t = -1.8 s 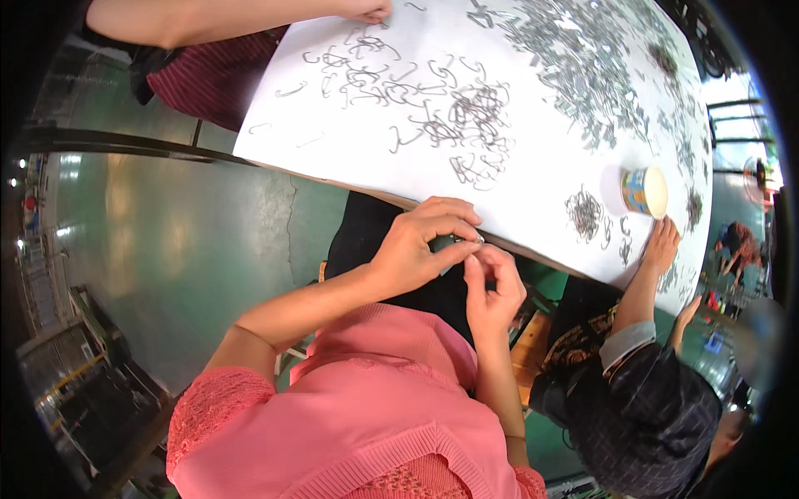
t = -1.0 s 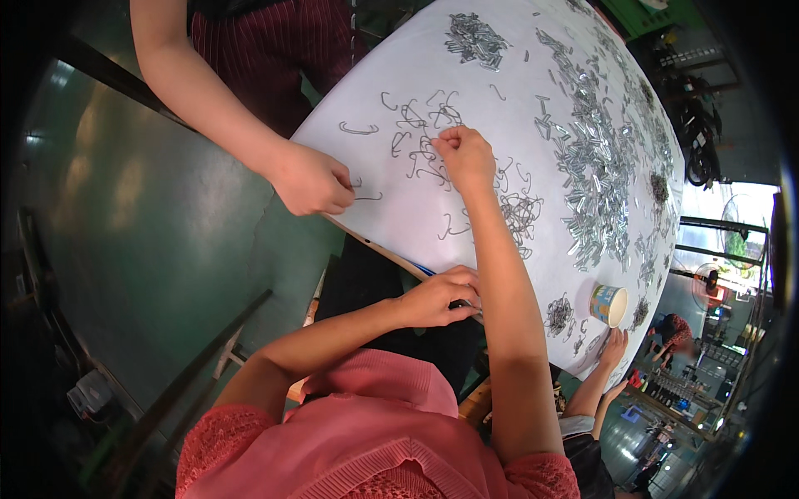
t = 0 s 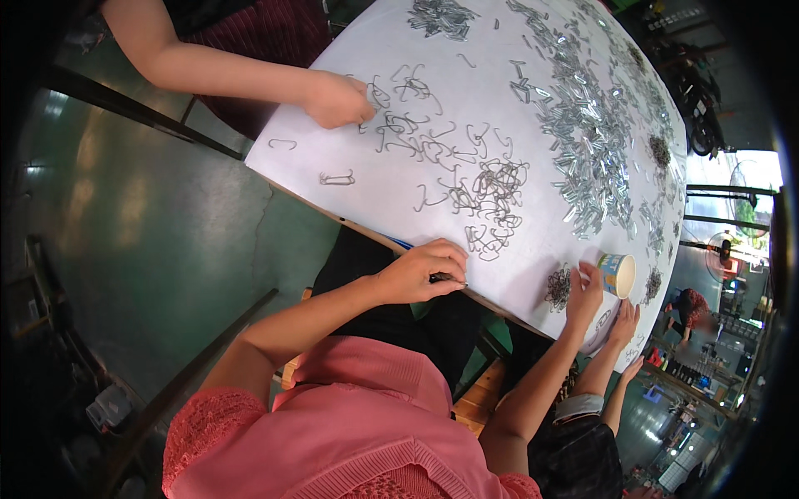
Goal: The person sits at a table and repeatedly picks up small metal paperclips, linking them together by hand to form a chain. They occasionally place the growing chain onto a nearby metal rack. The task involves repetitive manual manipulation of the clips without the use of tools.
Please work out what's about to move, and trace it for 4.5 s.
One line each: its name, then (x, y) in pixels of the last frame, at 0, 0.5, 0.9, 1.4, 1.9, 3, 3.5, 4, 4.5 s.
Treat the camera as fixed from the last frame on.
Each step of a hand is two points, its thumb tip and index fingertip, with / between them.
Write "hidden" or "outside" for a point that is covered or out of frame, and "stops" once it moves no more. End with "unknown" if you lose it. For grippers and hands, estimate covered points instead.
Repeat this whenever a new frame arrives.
long chain of metal clips and hooks: (449, 279) (452, 280) (451, 282) (451, 282) (451, 282) (454, 279) (460, 286) (480, 306) (494, 320)
dark wire hook: hidden hidden hidden hidden (387, 102) (479, 132) (471, 297) hidden hidden
left hand: (457, 290)/(459, 283) (462, 291)/(464, 285) (462, 294)/(467, 288) (461, 293)/(463, 287) (461, 289)/(461, 285) (459, 288)/(460, 283) (459, 292)/(463, 283) (474, 290)/(482, 278) (548, 172)/(550, 162)
right hand: (576, 269)/(582, 263) (405, 126)/(408, 121) (397, 133)/(388, 126) (423, 102)/(418, 100) (388, 103)/(395, 102) (483, 128)/(481, 129) (483, 300)/(498, 291) (490, 317)/(506, 320) (494, 332)/(508, 340)

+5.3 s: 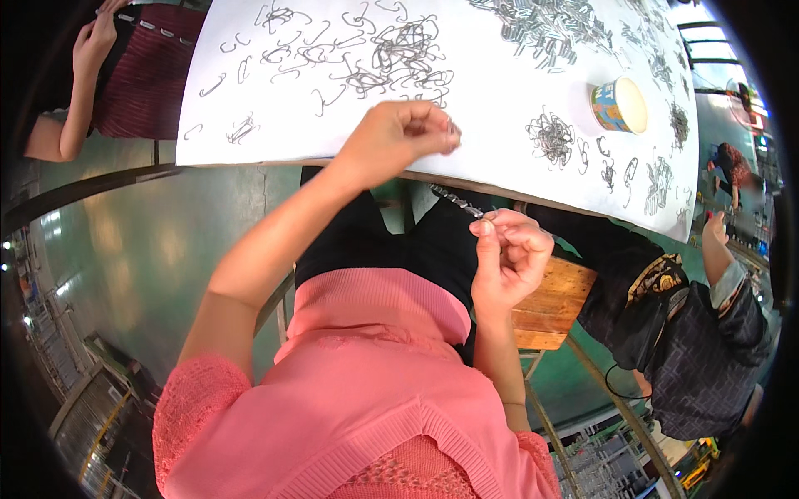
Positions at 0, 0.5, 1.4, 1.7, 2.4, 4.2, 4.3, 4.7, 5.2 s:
long chain of metal clips and hooks: (458, 202) (433, 193) (416, 213) (416, 206) (432, 194) hidden outside outside outside
small silver clip: (454, 128) (461, 187) hidden hidden hidden hidden hidden hidden hidden
dark wire hook: hidden hidden hidden (355, 65) (465, 149) hidden hidden hidden hidden
left hand: (453, 140)/(451, 136) (449, 201)/(453, 192) (402, 220)/(401, 211) (398, 212)/(397, 203) (420, 202)/(422, 191) (551, 212)/(566, 212) (546, 195)/(561, 197) (542, 181)/(552, 187) (537, 166)/(545, 174)
right hand: (481, 226)/(507, 232) (446, 213)/(468, 219) (365, 75)/(366, 71) (362, 72)/(362, 69) (462, 163)/(484, 148) unknown

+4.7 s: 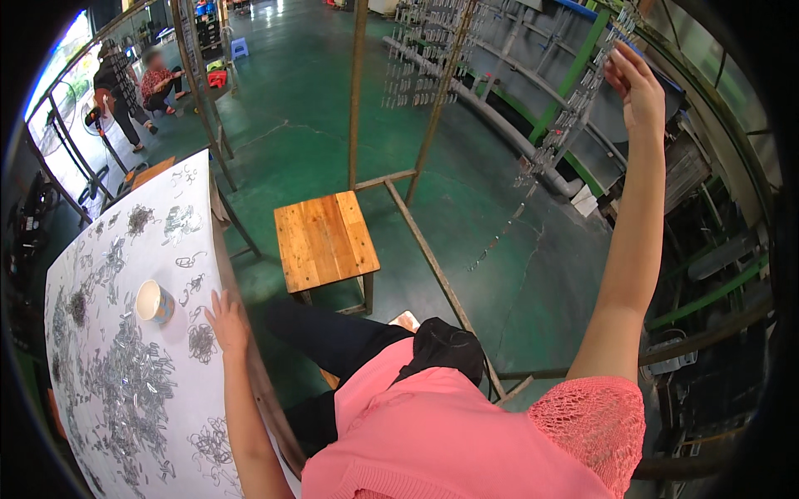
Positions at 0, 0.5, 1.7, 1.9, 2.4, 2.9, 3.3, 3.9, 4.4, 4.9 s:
long chain of metal clips and hooks: (542, 178) (557, 153) (563, 127) (548, 135) (548, 135) (548, 135) (548, 135) hidden hidden hidden
short chain of metal clips and hooks: hidden hidden hidden hidden (492, 199) (496, 204) (500, 214) (412, 225) (252, 307) (255, 346)
left hand: (238, 317)/(237, 306) (232, 326)/(233, 316) (226, 324)/(231, 320) (224, 329)/(228, 324) (224, 330)/(229, 324) (225, 330)/(229, 324) (225, 330)/(230, 324) (254, 330)/(249, 318) (204, 424)/(194, 420) (185, 384)/(181, 389)
right hand: (616, 50)/(614, 41) (637, 46)/(636, 39) (642, 39)/(649, 40) (578, 136)/(578, 138) (500, 198)/(505, 199) (501, 194)/(503, 197) (507, 203)/(509, 207) (424, 212)/(423, 211) (259, 284)/(260, 281) (262, 337)/(259, 333)

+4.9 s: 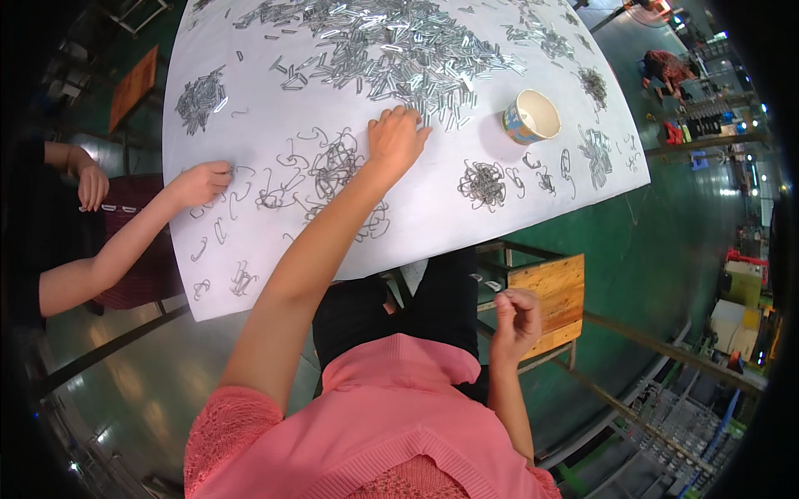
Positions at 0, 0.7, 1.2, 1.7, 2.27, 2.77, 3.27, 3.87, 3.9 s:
short chain of metal clips and hooks: (488, 284) (418, 301) (398, 304) (377, 299) (375, 305) (385, 299) (416, 288) (444, 287) (445, 286)
small silver clip: (419, 122) (387, 251) (388, 292) hidden hidden hidden hidden hidden hidden
dark wire hook: hidden hidden (301, 236) (301, 236) (302, 237) (345, 237) (423, 290) (463, 292) (463, 292)
left hand: (423, 132)/(415, 124) (390, 260)/(387, 257) (387, 303)/(386, 297) (375, 309)/(372, 298) (373, 313)/(371, 305) (384, 307)/(381, 301) (411, 296)/(411, 289) (405, 173)/(405, 159) (404, 155)/(403, 142)
right hand: (498, 298)/(504, 298) (421, 309)/(429, 309) (399, 310)/(406, 312) (394, 292)/(397, 279) (321, 232)/(320, 225) (339, 226)/(342, 223) (434, 287)/(445, 270) (465, 296)/(481, 295) (465, 295)/(480, 295)

